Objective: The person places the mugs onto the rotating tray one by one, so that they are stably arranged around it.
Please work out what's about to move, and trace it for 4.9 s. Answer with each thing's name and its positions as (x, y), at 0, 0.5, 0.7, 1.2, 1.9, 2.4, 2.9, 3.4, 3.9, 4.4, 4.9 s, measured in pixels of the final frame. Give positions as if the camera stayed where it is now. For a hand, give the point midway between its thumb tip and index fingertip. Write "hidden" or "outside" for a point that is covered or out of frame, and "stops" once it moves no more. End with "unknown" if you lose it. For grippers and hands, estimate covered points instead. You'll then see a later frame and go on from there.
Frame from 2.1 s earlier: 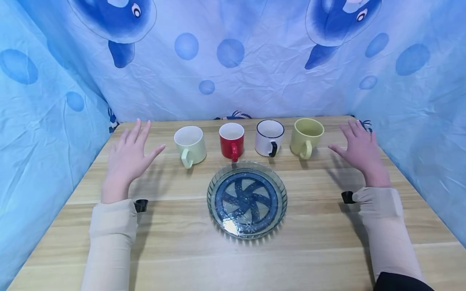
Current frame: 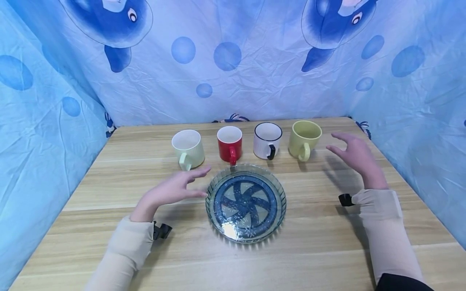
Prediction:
right hand: (328, 141) (317, 154) (314, 155) (307, 155) (309, 155) (316, 151) (324, 146) (326, 146) (324, 146) (325, 146) (327, 141)

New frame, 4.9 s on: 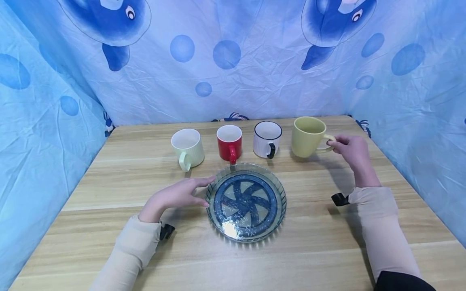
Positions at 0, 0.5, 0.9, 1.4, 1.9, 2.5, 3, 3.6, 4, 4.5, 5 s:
yellow-green mug: (308, 137) (308, 130) (302, 129) (287, 137) (268, 148) (254, 157) (247, 163) (245, 163) (243, 167) stops
right hand: (327, 140) (328, 132) (325, 130) (310, 136) (289, 146) (275, 154) (270, 159) (267, 159) (263, 162) (265, 163) (263, 168)

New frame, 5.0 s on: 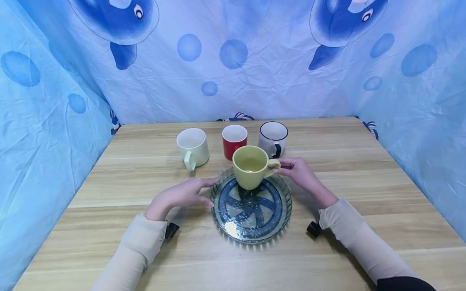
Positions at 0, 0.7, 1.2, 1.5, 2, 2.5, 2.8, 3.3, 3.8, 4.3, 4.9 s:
right hand: (268, 168) (269, 167) (270, 166) (271, 166) (277, 159) (280, 154) (276, 155) (276, 155) (276, 155) (279, 155) (285, 152)

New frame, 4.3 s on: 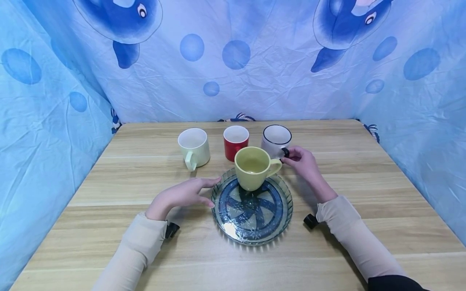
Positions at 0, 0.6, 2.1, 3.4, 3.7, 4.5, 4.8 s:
white mug with black rim and handle: (276, 142) (278, 143) (280, 144) (281, 145) (283, 145) (288, 143) (291, 142)
right hand: (280, 157) (287, 154) (295, 148) (297, 146) (299, 145) (306, 143) (310, 143)

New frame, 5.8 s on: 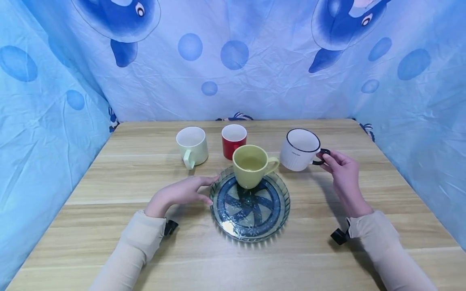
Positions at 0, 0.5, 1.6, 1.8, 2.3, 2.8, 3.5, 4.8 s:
white mug with black rim and handle: (299, 150) (305, 155) (297, 163) (293, 166) (283, 169) (279, 170) (273, 170) (268, 174)
right hand: (320, 151) (328, 157) (322, 164) (318, 166) (308, 168) (303, 170) (297, 170) (291, 174)

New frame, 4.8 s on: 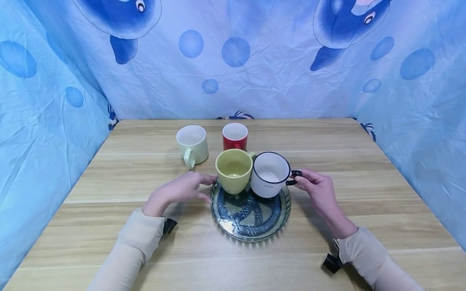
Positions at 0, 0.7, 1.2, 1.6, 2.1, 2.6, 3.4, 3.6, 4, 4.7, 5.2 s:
left hand: (209, 191) (209, 192) (210, 193) (210, 194) (210, 194) (208, 191) (208, 187) (207, 184) (193, 162) (182, 159) (182, 159)
right hand: (293, 175) (291, 178) (288, 179) (287, 179) (287, 180) (286, 182) (284, 186) (283, 189) (283, 191) unknown

